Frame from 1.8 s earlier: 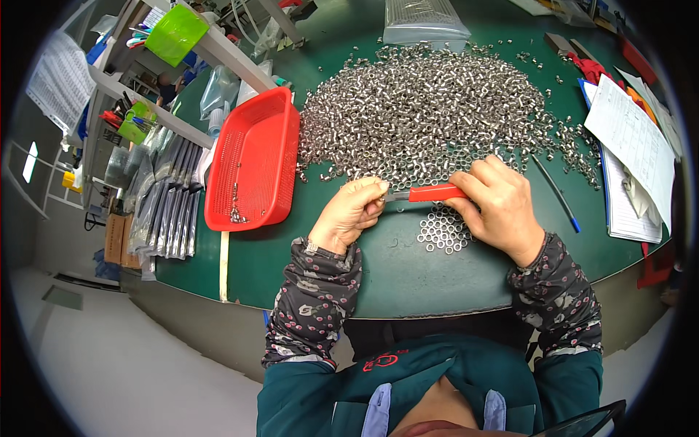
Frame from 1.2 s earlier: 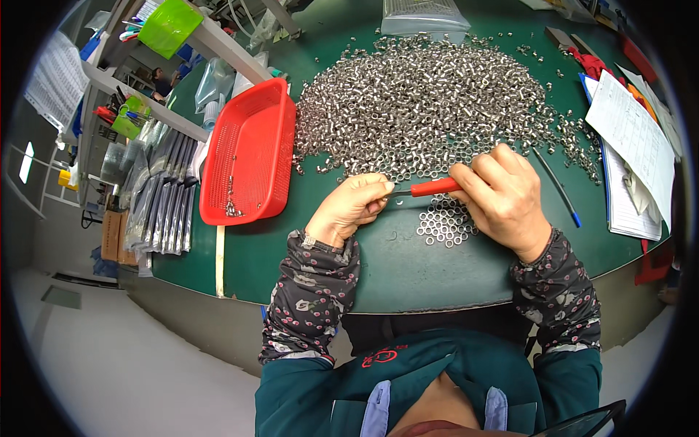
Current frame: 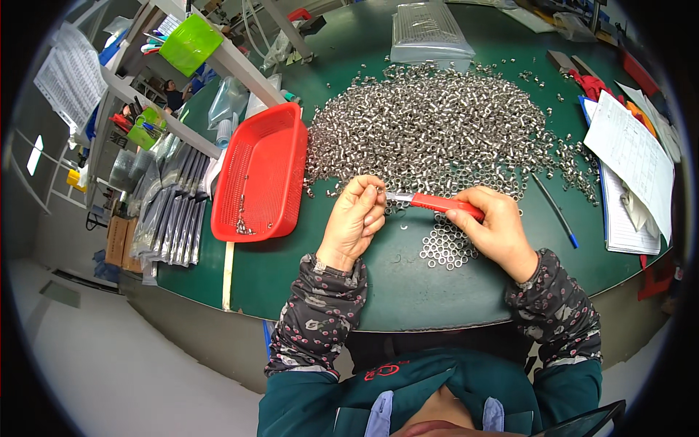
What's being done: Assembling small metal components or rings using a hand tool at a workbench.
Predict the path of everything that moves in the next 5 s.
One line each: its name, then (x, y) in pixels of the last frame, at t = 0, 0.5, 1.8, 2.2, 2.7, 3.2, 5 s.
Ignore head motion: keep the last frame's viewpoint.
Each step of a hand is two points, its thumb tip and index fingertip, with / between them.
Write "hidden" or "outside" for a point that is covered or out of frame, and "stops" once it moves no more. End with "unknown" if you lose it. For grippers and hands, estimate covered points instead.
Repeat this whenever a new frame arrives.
red utility knife: (437, 203) (437, 206) (436, 200) (427, 226) (434, 212) stops
right hand: (451, 214)/(457, 204) (449, 216)/(455, 210) (455, 213)/(464, 197) (448, 234)/(454, 217) (449, 225)/(458, 214) (449, 216)/(460, 212) (449, 218)/(458, 215)

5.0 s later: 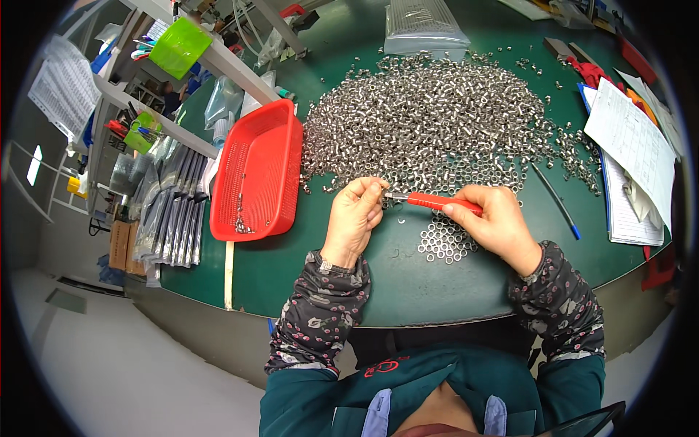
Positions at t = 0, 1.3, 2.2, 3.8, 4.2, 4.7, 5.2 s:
small metal fitting: hidden (386, 194) (381, 192) (373, 184) stops

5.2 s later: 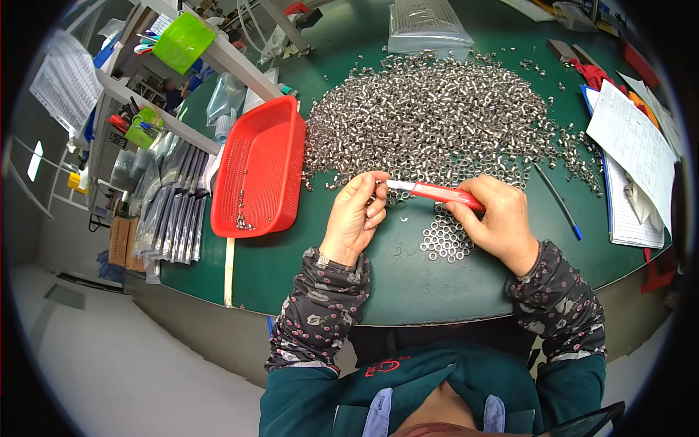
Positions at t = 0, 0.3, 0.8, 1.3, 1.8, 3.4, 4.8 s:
left hand: (367, 176)/(384, 175) (364, 176)/(380, 176) (365, 176)/(378, 178) (370, 177)/(384, 186) (371, 176)/(381, 191) (369, 177)/(380, 176) (365, 176)/(382, 177)

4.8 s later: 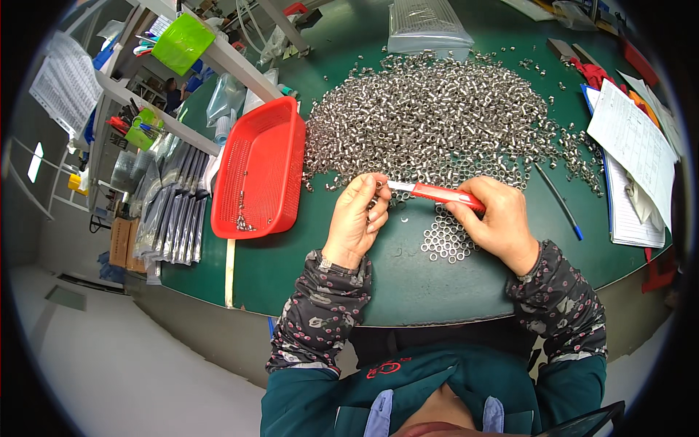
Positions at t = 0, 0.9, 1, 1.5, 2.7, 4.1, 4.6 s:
red utility knife: (438, 193) (453, 172) (454, 171) (458, 171) (485, 159) (465, 155) (439, 191)
small metal fitting: hidden hidden hidden hidden hidden (400, 168) (378, 173)
left hand: (366, 177)/(383, 178) (256, 151)/(268, 146) (213, 142)/(237, 136) (278, 196)/(290, 211) (389, 214)/(407, 185) (395, 172)/(391, 167) (366, 174)/(376, 166)
right hand: (453, 206)/(465, 199) (469, 186)/(477, 180) (470, 184)/(478, 178) (469, 182)/(477, 179) (477, 175)/(490, 198) (460, 182)/(468, 196) (451, 202)/(464, 203)

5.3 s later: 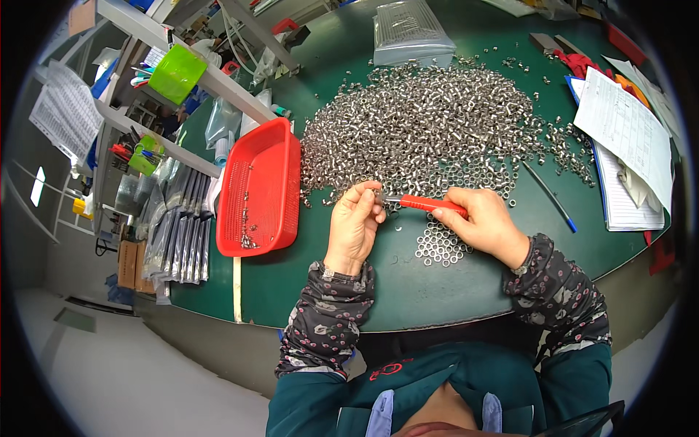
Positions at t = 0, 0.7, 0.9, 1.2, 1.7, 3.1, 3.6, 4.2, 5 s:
right hand: (436, 215)/(452, 214) (438, 211)/(456, 208) (439, 211)/(457, 207) (441, 210)/(458, 204) (442, 209)/(458, 201) (438, 218)/(459, 213) (439, 213)/(459, 208) (443, 212)/(459, 203) (436, 221)/(460, 217)

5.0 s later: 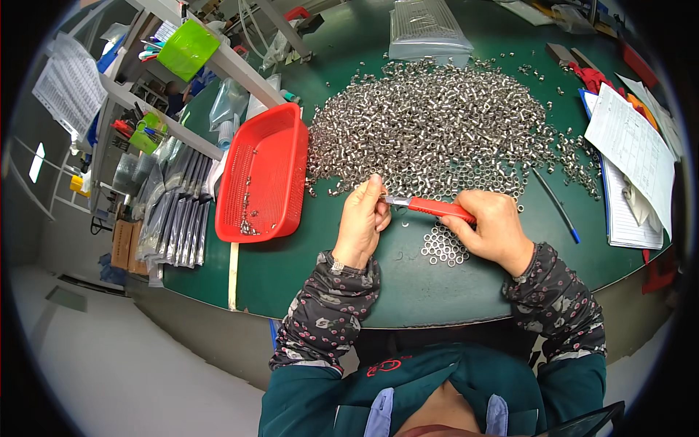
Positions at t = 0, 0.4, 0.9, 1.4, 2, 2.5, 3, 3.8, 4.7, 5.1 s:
red utility knife: (433, 208) (432, 208) (435, 207) (437, 202) (438, 198) (437, 197) (427, 211) (432, 201) (436, 202) (450, 173)
small metal fitting: (386, 198) (385, 201) (389, 208) (394, 207) (386, 184) (389, 189) (360, 176) (372, 178) (385, 184) hidden
right hand: (445, 219)/(468, 217) (446, 220)/(467, 216) (454, 217)/(469, 207) (460, 207)/(465, 189) (449, 212)/(465, 204) (449, 212)/(465, 208) (453, 224)/(459, 211) (453, 217)/(458, 200) (448, 215)/(454, 209) (464, 194)/(470, 187)

